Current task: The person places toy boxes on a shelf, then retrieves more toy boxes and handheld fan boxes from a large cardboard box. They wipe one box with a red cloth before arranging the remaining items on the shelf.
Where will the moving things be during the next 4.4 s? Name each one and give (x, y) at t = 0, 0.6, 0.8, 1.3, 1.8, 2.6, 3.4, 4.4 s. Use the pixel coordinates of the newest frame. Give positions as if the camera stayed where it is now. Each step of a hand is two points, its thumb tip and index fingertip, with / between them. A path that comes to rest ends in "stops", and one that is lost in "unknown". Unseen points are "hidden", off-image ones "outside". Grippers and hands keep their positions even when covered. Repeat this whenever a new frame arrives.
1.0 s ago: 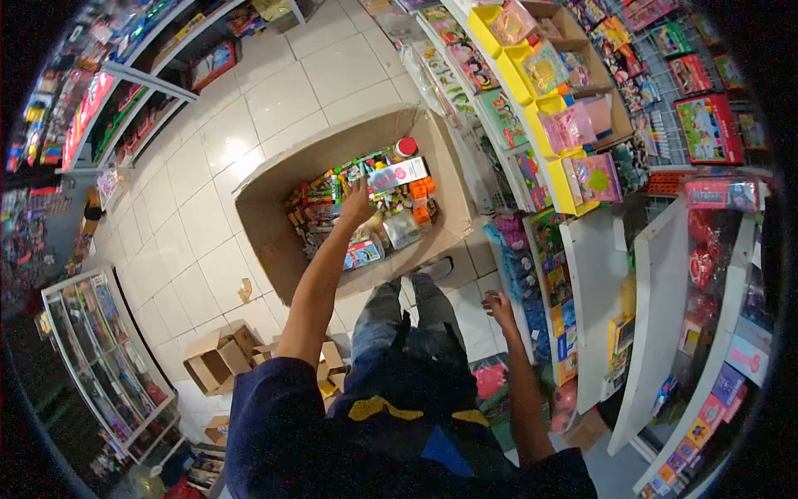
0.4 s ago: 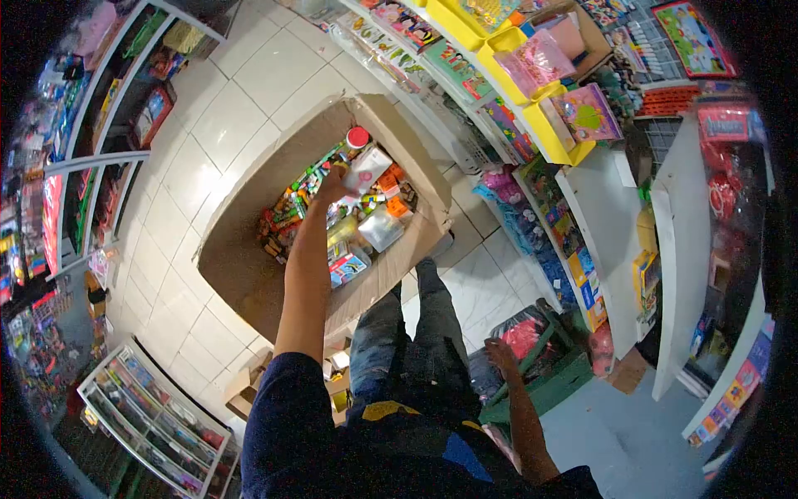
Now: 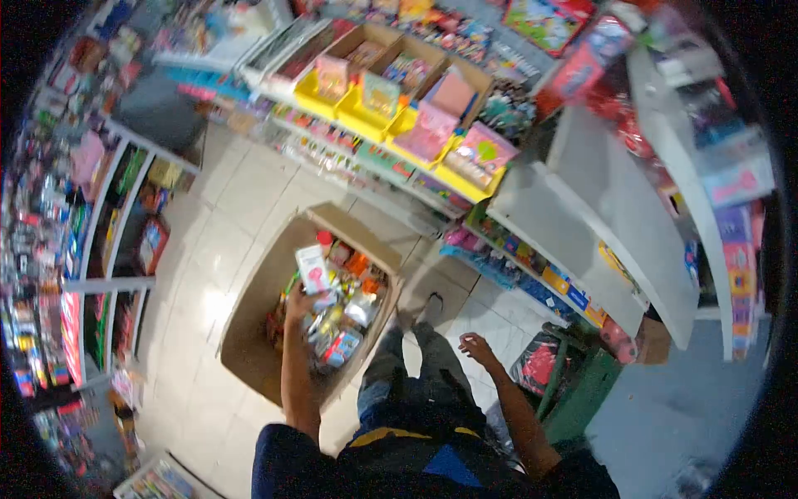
white handheld fan box with pink fan picture: (313, 269) (553, 106) (692, 114) (713, 109) (705, 103) (713, 114) (713, 115) (717, 125)
left hand: (325, 294)/(319, 279) (569, 207)/(555, 138) (692, 198)/(698, 131) (716, 167)/(717, 121) (703, 172)/(698, 116) (704, 180)/(704, 128) (699, 178)/(703, 129) (560, 189)/(540, 140)
right hand: (460, 340)/(460, 339) (475, 365)/(472, 363) (476, 373)/(475, 367) (477, 378)/(473, 376) (490, 365)/(484, 363) (489, 363)/(480, 360) (483, 364)/(477, 361) (477, 378)/(476, 374)

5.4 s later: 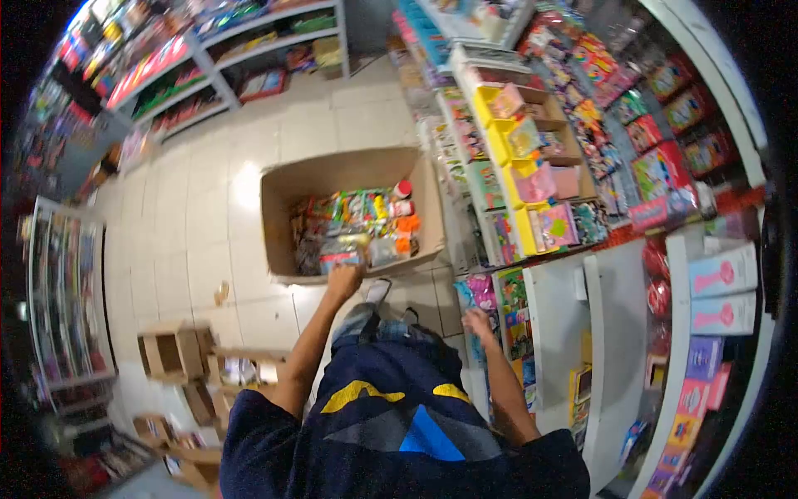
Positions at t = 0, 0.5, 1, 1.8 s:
left hand: (360, 274)/(361, 270) (327, 376)/(312, 369) (283, 318)/(277, 318) (278, 254)/(269, 239)
right hand: (465, 311)/(464, 312) (431, 330)/(432, 329) (463, 299)/(461, 301) (398, 238)/(402, 236)

